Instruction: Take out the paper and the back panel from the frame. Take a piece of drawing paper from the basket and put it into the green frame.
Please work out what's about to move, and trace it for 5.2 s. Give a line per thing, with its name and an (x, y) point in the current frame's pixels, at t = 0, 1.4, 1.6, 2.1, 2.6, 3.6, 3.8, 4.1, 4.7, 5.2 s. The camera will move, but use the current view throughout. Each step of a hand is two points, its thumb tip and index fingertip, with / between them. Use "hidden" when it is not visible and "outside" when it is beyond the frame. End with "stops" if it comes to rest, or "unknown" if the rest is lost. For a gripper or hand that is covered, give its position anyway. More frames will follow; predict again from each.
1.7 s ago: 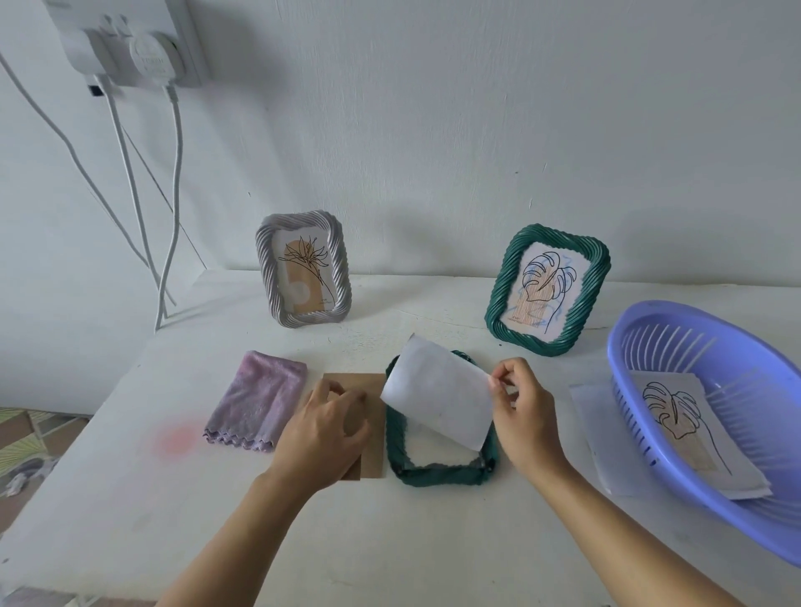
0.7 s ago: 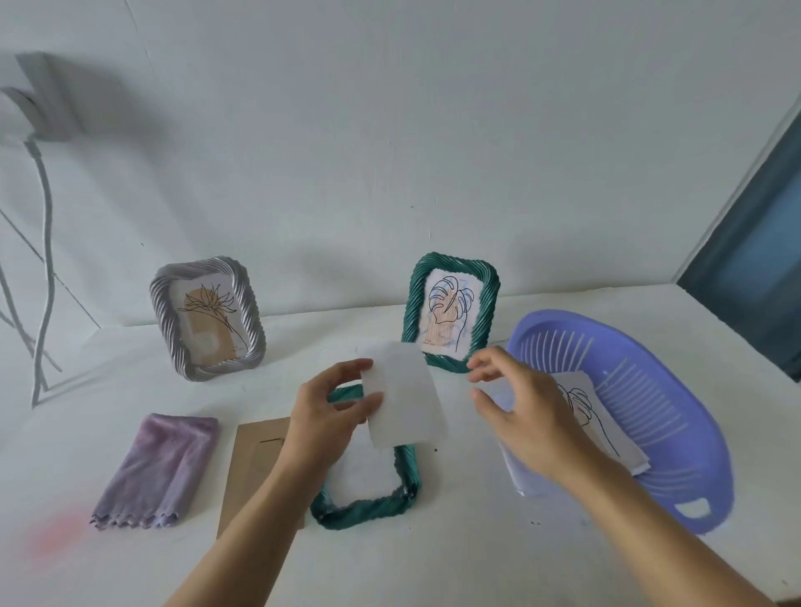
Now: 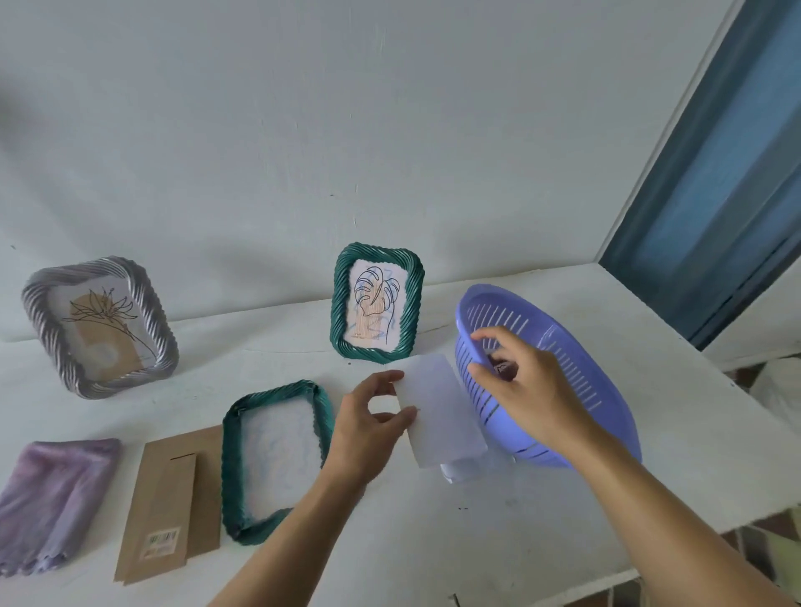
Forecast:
blank white paper sheet: (438, 409) (419, 438) stops
leaf drawing paper: hidden (502, 405) (502, 405) (505, 402) (511, 388) (277, 399) (213, 426) (222, 459) (251, 455) (251, 455)
purple plastic basket: (544, 378) (524, 397) stops
left hand: (411, 409)/(405, 376) (458, 396)/(439, 352) (463, 406)/(441, 353) (463, 408)/(439, 349) (463, 407)/(426, 348) (261, 372)/(264, 337) (201, 402)/(197, 376) (227, 437)/(236, 415) (270, 450)/(261, 422) (278, 448)/(272, 428)
right hand: (474, 365)/(472, 345) (512, 384)/(523, 382) (497, 393)/(523, 380) (507, 399)/(522, 382) (525, 369)/(530, 373) (319, 390)/(302, 380) (311, 413)/(298, 397) (331, 436)/(326, 416) stops

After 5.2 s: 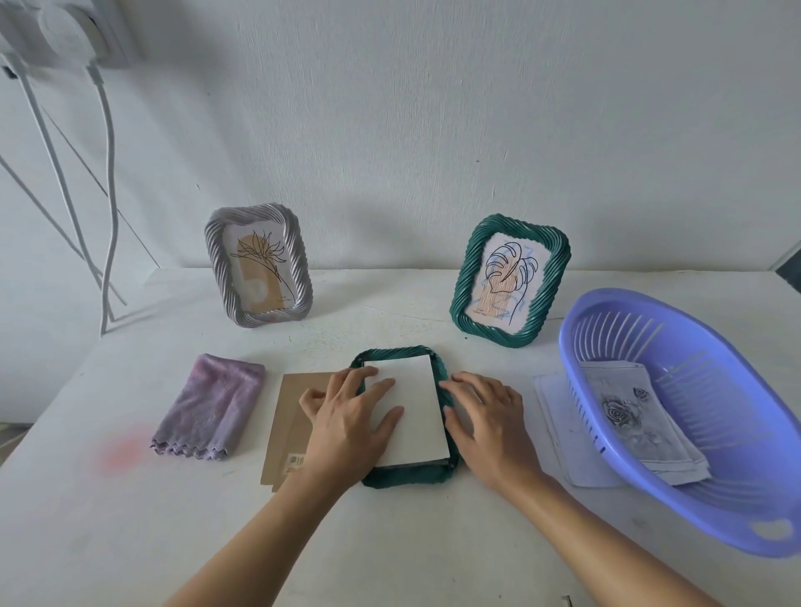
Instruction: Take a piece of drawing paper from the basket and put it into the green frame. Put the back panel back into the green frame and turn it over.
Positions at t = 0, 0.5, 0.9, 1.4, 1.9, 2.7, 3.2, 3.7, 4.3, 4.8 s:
leaf drawing paper: (405, 411) (408, 415) (405, 418) (402, 425) (411, 427) stops
brown cardboard back panel: (293, 428) (293, 428) (293, 428) (293, 428) (317, 430) (304, 419) (357, 407) (385, 421) (396, 416) (392, 417)
left hand: (399, 406)/(392, 385) (399, 429)/(391, 380) (400, 434)/(385, 386) (402, 436)/(386, 386) (332, 403)/(320, 375) (301, 411)/(315, 379) (347, 396)/(360, 363) (389, 401)/(389, 390) (400, 390)/(392, 398) (366, 449)/(375, 398)
right hand: (451, 407)/(444, 388) (433, 420)/(429, 386) (431, 422)/(430, 381) (432, 421)/(431, 377) (433, 418)/(431, 377) stops

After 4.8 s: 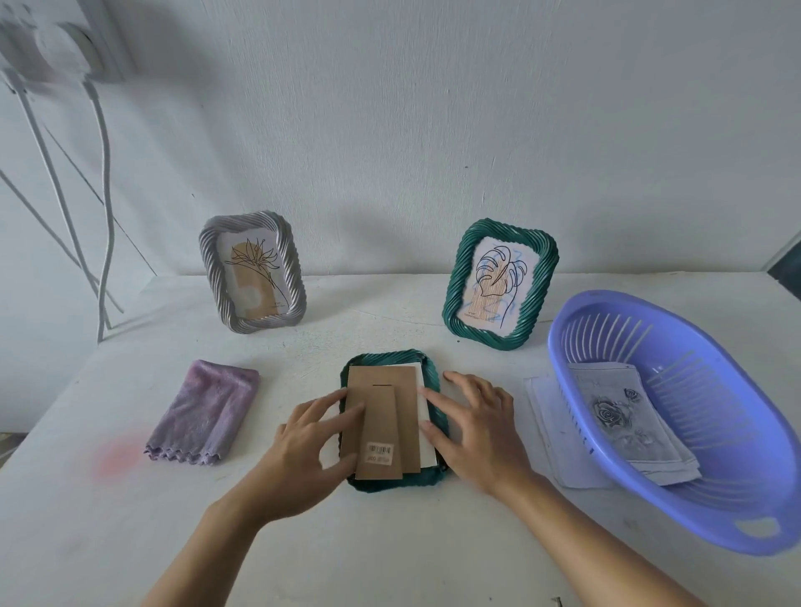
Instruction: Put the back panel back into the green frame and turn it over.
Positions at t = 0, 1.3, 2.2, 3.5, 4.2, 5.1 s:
left hand: (356, 452)/(366, 401) (368, 468)/(367, 431) (376, 474)/(366, 432) (370, 458)/(370, 433) (362, 375)/(354, 363) (366, 377)/(356, 359)
right hand: (426, 418)/(422, 386) (436, 414)/(428, 389) (435, 424)/(426, 391) (424, 434)/(426, 387) (417, 435)/(418, 391) (412, 384)/(416, 357)

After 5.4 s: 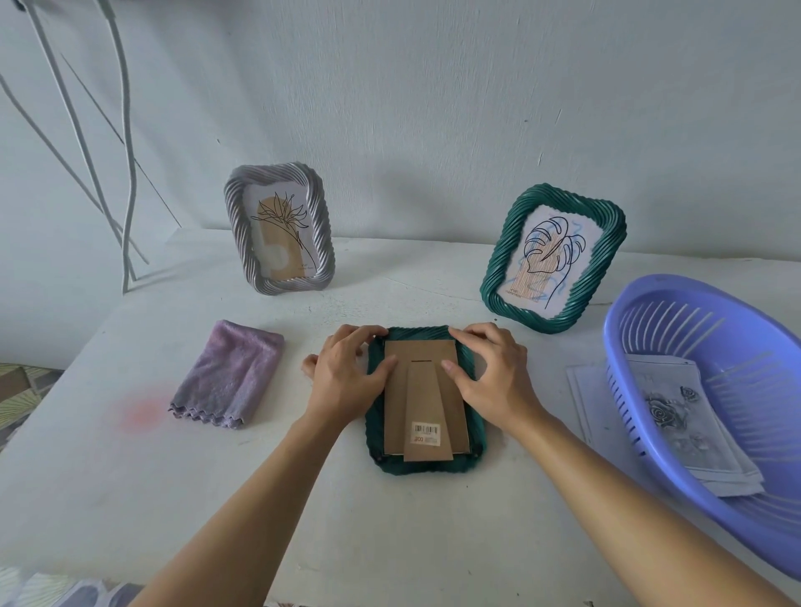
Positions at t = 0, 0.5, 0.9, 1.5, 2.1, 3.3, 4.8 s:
left hand: (395, 352)/(387, 331) (394, 351)/(385, 333) (394, 351)/(387, 334) (395, 350)/(389, 340) (382, 363)/(383, 356) (388, 472)/(380, 456) (388, 455)/(382, 448)
right hand: (443, 362)/(450, 331) (442, 360)/(449, 329) (443, 361)/(447, 339) (442, 360)/(447, 339) (460, 381)/(461, 351) (465, 467)/(479, 447) (468, 457)/(457, 428)

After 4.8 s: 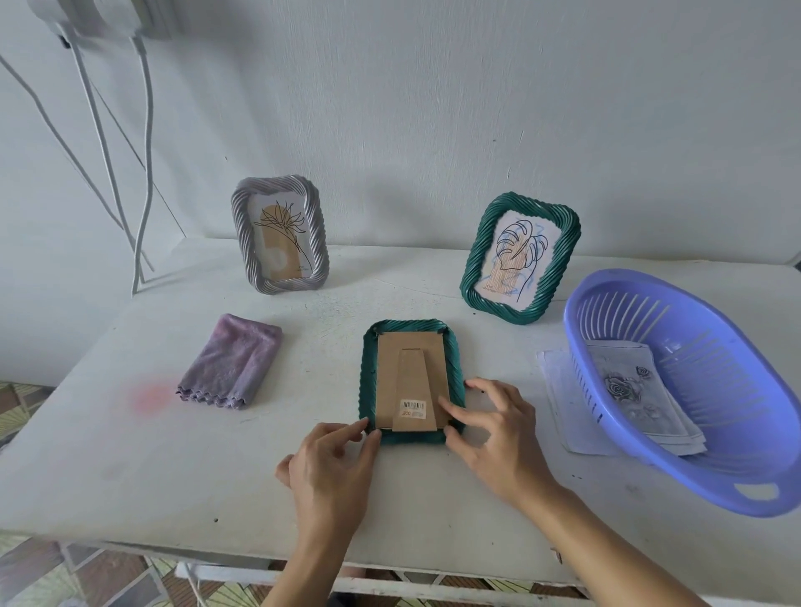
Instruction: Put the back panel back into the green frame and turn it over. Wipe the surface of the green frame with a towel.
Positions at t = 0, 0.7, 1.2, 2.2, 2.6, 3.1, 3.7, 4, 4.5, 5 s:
leaf drawing paper: hidden hidden hidden hidden hidden (373, 347) (370, 368) stops
green woven picture frame: (412, 382) (412, 382) (412, 382) (414, 382) (417, 363) (372, 353) (372, 375) stops
brown cardboard back panel: (412, 380) (412, 380) (412, 380) (415, 381) (416, 357) hidden hidden hidden hidden hidden
folded purple towel: (232, 362) (232, 362) (232, 362) (232, 362) (232, 362) (232, 362) (232, 362) (232, 362) (241, 361) (257, 356)
left hand: (377, 425)/(372, 421) (375, 422)/(381, 425) (380, 420)/(379, 424) (411, 374)/(393, 343) (424, 343)/(428, 317) (359, 330)/(354, 292) (329, 367)/(336, 348) (340, 364)/(340, 349) (236, 357)/(203, 342) (260, 347)/(241, 336)
right hand: (449, 427)/(439, 403) (450, 428)/(440, 405) (448, 426)/(438, 399) (441, 359)/(456, 354) (439, 321)/(439, 310) (413, 338)/(407, 330) (405, 374)/(411, 345) (414, 373)/(416, 341) stops

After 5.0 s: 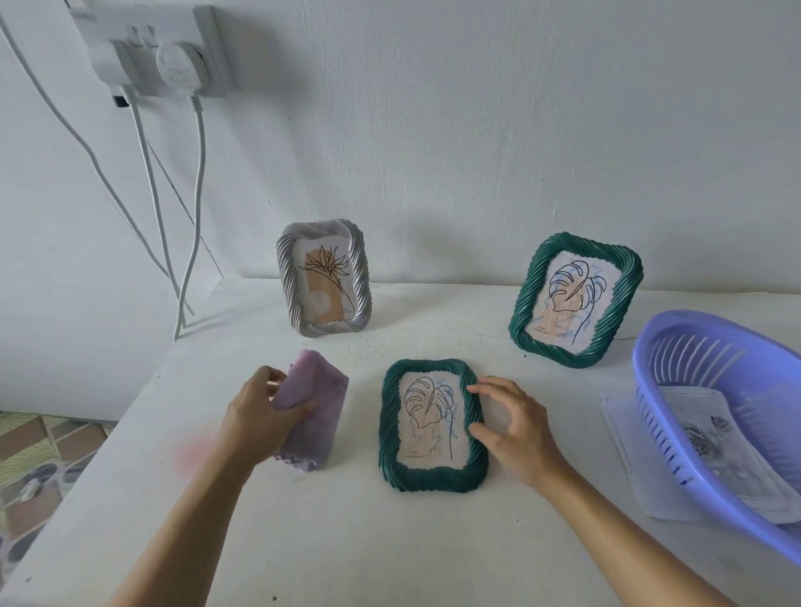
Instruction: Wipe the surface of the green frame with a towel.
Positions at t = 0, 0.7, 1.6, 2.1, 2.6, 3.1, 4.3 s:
folded purple towel: (309, 411) (488, 376) (422, 414) (429, 430) (453, 440) (431, 378) (455, 434)
left hand: (312, 401)/(292, 389) (412, 391)/(401, 368) (421, 484)/(394, 387) stops
right hand: (470, 422)/(467, 390) (479, 369)/(491, 371) (413, 437)/(399, 419) (434, 454)/(411, 442) (466, 447)/(444, 456) (446, 394)/(430, 392) (456, 440)/(444, 439)

